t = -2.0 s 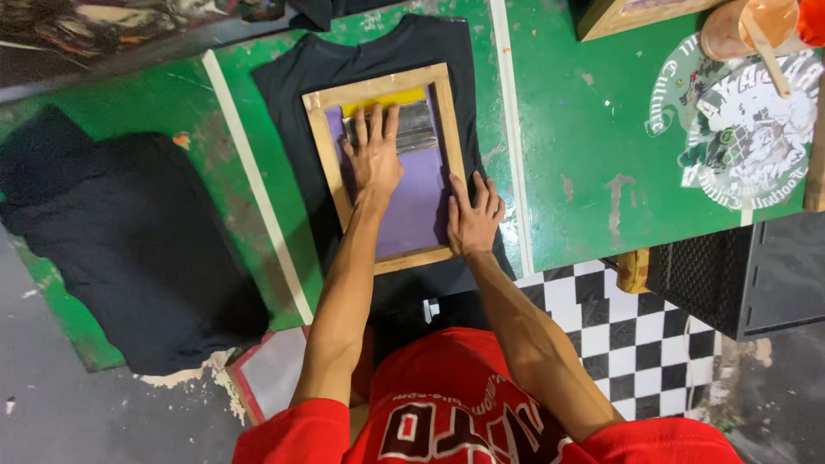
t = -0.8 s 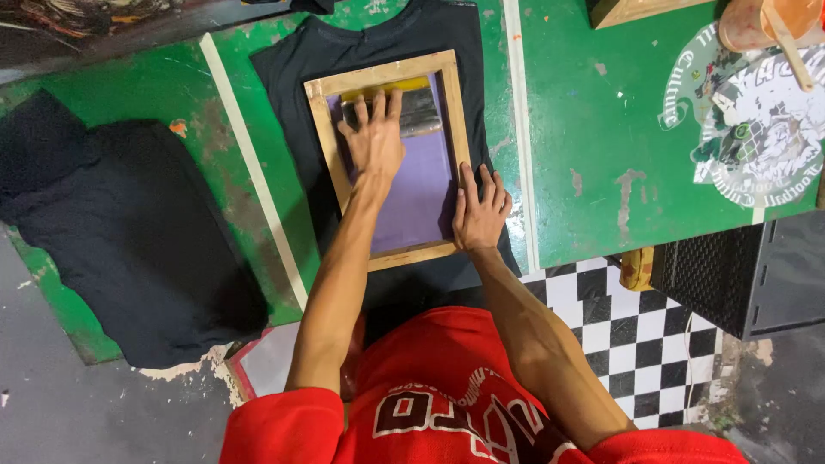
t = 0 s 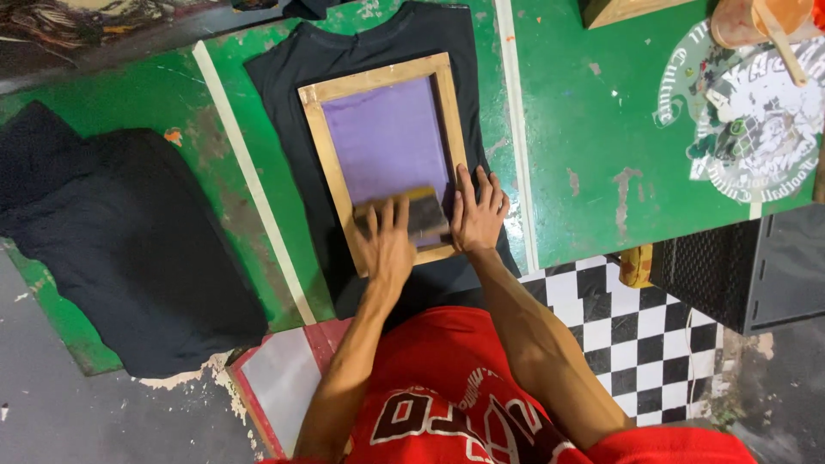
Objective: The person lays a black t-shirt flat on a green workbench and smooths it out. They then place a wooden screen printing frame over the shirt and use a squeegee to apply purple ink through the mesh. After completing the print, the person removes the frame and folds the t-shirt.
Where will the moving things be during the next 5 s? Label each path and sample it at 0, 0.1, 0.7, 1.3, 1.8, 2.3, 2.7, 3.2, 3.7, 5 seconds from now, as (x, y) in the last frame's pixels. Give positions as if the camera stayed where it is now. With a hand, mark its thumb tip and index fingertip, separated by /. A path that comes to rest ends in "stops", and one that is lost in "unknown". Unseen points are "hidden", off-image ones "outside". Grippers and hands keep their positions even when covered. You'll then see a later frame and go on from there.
squeegee with yellow blade: (400, 217) (392, 170) (401, 193) (391, 143) (399, 185) (404, 212) (386, 120) (412, 250) (386, 115) (396, 123)
left hand: (405, 240)/(402, 197) (400, 201)/(395, 153) (400, 212)/(403, 173) (398, 181)/(394, 125) (396, 211)/(403, 168) (412, 235)/(412, 186) (388, 154)/(389, 102) (411, 267)/(413, 226) (389, 156)/(387, 99) (377, 263)/(369, 246)
right hand: (460, 195)/(463, 167) (460, 195)/(463, 167) (459, 196)/(462, 167) (459, 197)/(462, 169) (460, 195)/(463, 167) (460, 197)/(462, 168) (460, 196)/(464, 168) (458, 194)/(461, 166) (461, 195)/(463, 166) (455, 251)/(459, 229)

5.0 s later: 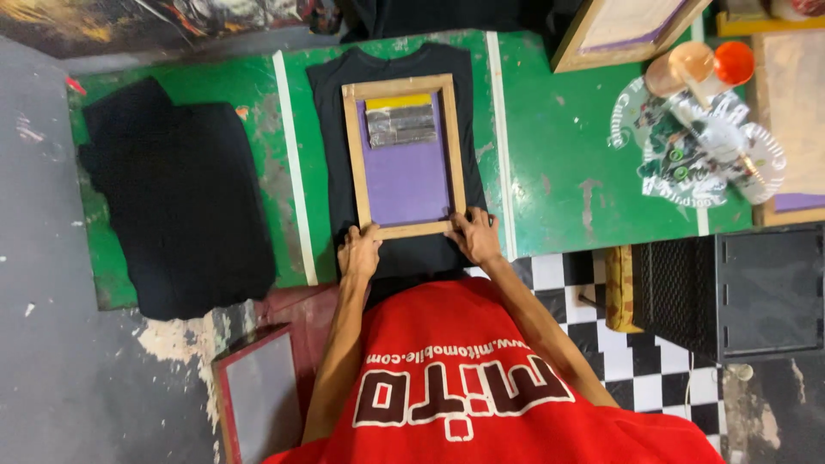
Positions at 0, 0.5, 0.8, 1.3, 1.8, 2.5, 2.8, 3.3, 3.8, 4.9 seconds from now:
squeegee with yellow blade: (400, 120) (400, 120) (400, 120) (400, 120) (400, 120) (400, 120) (416, 115) (412, 120) (419, 197) (416, 160)
small wooden printing frame with purple mesh: (404, 157) (421, 156) (423, 159) (422, 158) (419, 156) (414, 150) stops
left hand: (377, 242)/(372, 227) (382, 228)/(378, 212) (382, 227)/(379, 212) (382, 230)/(378, 213) (382, 225)/(380, 214) (395, 216)/(390, 199) (404, 156)/(422, 116) (413, 154)/(420, 109) (422, 227)/(424, 189) (421, 195)/(424, 155)
right hand: (446, 236)/(451, 219) (461, 223)/(472, 202) (466, 222)/(475, 199) (466, 222)/(476, 199) (467, 221)/(474, 202) (454, 209)/(470, 185) (465, 168)/(471, 147) (465, 173)/(467, 153) stops

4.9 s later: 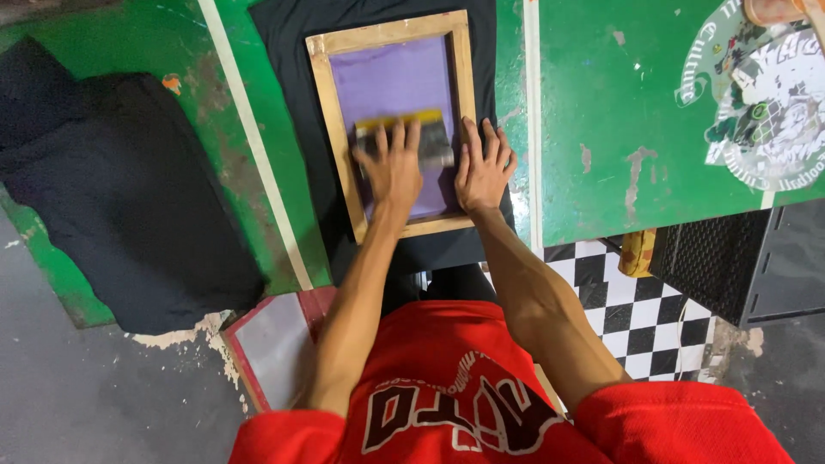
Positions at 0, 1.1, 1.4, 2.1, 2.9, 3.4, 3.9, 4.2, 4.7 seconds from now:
squeegee with yellow blade: (402, 140) (393, 78) (403, 156) (391, 108) (408, 234) (389, 86) (403, 172) (412, 232) (399, 94)
left hand: (412, 173)/(413, 121) (394, 116)/(404, 57) (404, 180)/(412, 132) (400, 141)/(407, 87) (409, 252)/(417, 209) (399, 131)/(401, 66) (405, 193)/(414, 150) (412, 247)/(417, 204) (405, 129)/(410, 71)

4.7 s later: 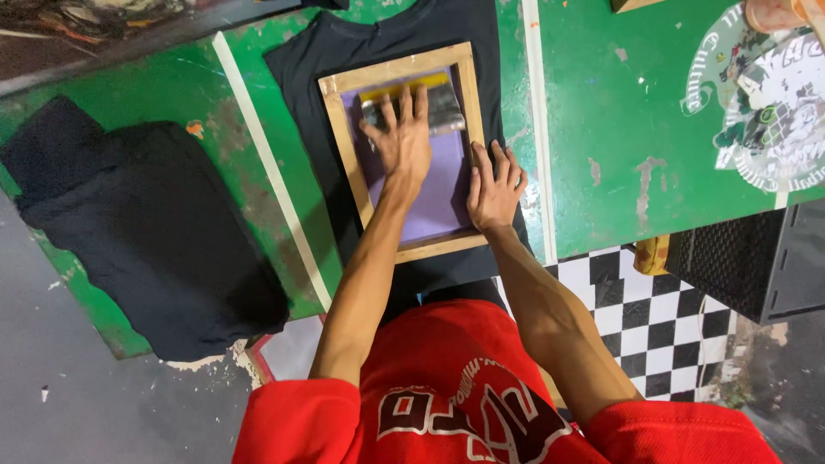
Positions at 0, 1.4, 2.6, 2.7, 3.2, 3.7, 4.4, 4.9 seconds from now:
squeegee with yellow blade: (410, 108) (407, 129) (407, 129) (407, 129) (407, 129) (400, 105) (398, 94) (409, 210)
small wooden printing frame with purple mesh: (407, 153) (422, 167) (421, 184) (413, 176) (405, 153) (404, 147) (401, 139) (402, 135)
left hand: (415, 140)/(420, 86) (394, 261)/(387, 243) (379, 270)/(369, 246) (377, 267)/(368, 246) (384, 256)/(378, 237) (392, 151)/(401, 105) (390, 116)/(396, 72) (410, 220)/(413, 187)
right hand: (478, 170)/(478, 143) (486, 248)/(487, 225) (475, 256)/(485, 229) (470, 254)/(478, 230) (460, 246)/(463, 221) (469, 177)/(475, 153) (467, 173)/(472, 148) (469, 172)/(474, 146)

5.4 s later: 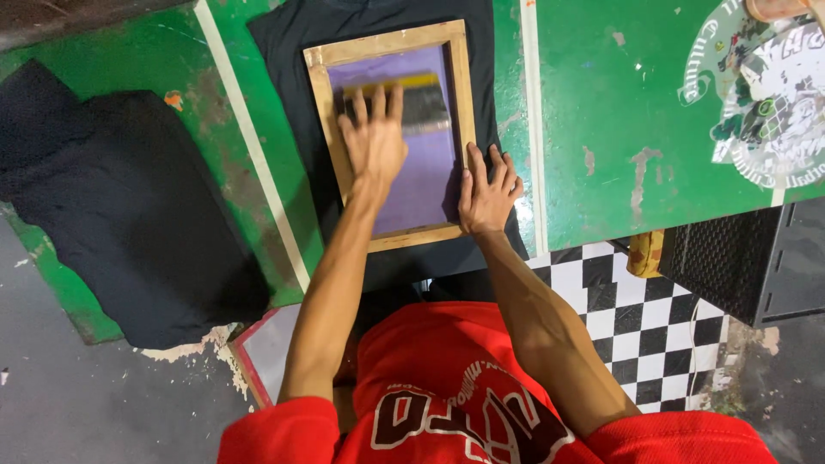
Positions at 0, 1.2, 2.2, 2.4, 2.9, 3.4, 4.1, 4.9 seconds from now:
squeegee with yellow blade: (396, 106) (399, 130) (410, 226) (401, 160) (397, 93) (412, 228) (396, 84) (405, 208)
left hand: (392, 143)/(395, 86) (397, 164)/(400, 112) (406, 248)/(412, 206) (402, 195)/(402, 144) (387, 127)/(395, 78) (404, 248)/(411, 210) (384, 117)/(393, 64) (399, 226)/(403, 182)

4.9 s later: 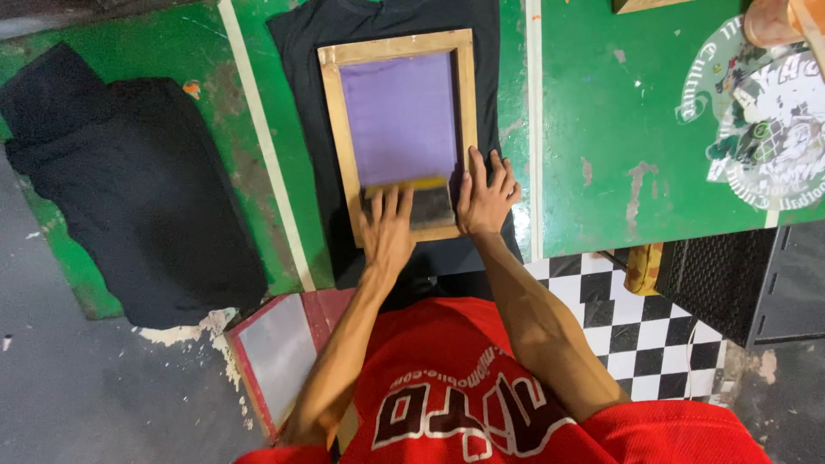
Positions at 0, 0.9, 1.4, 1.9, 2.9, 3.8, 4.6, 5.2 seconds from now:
squeegee with yellow blade: (407, 204) (392, 117) stops
small wooden printing frame with purple mesh: (402, 137) (409, 148) (405, 154) (407, 180) (398, 145) (406, 153) (608, 162) (648, 144)
left hand: (401, 225)/(408, 183) (387, 226)/(369, 195) (367, 247)/(364, 227) (350, 269)/(352, 242) (361, 249)/(358, 226) (357, 165)/(341, 155) (552, 180)/(536, 171) (596, 165)/(577, 153)
right hand: (467, 175)/(474, 148) (472, 179)/(480, 153) (449, 251)/(461, 221) (465, 257)/(476, 226) (447, 242)/(458, 221) (463, 178)/(490, 153) (664, 187)/(679, 171) (697, 168)/(709, 153)

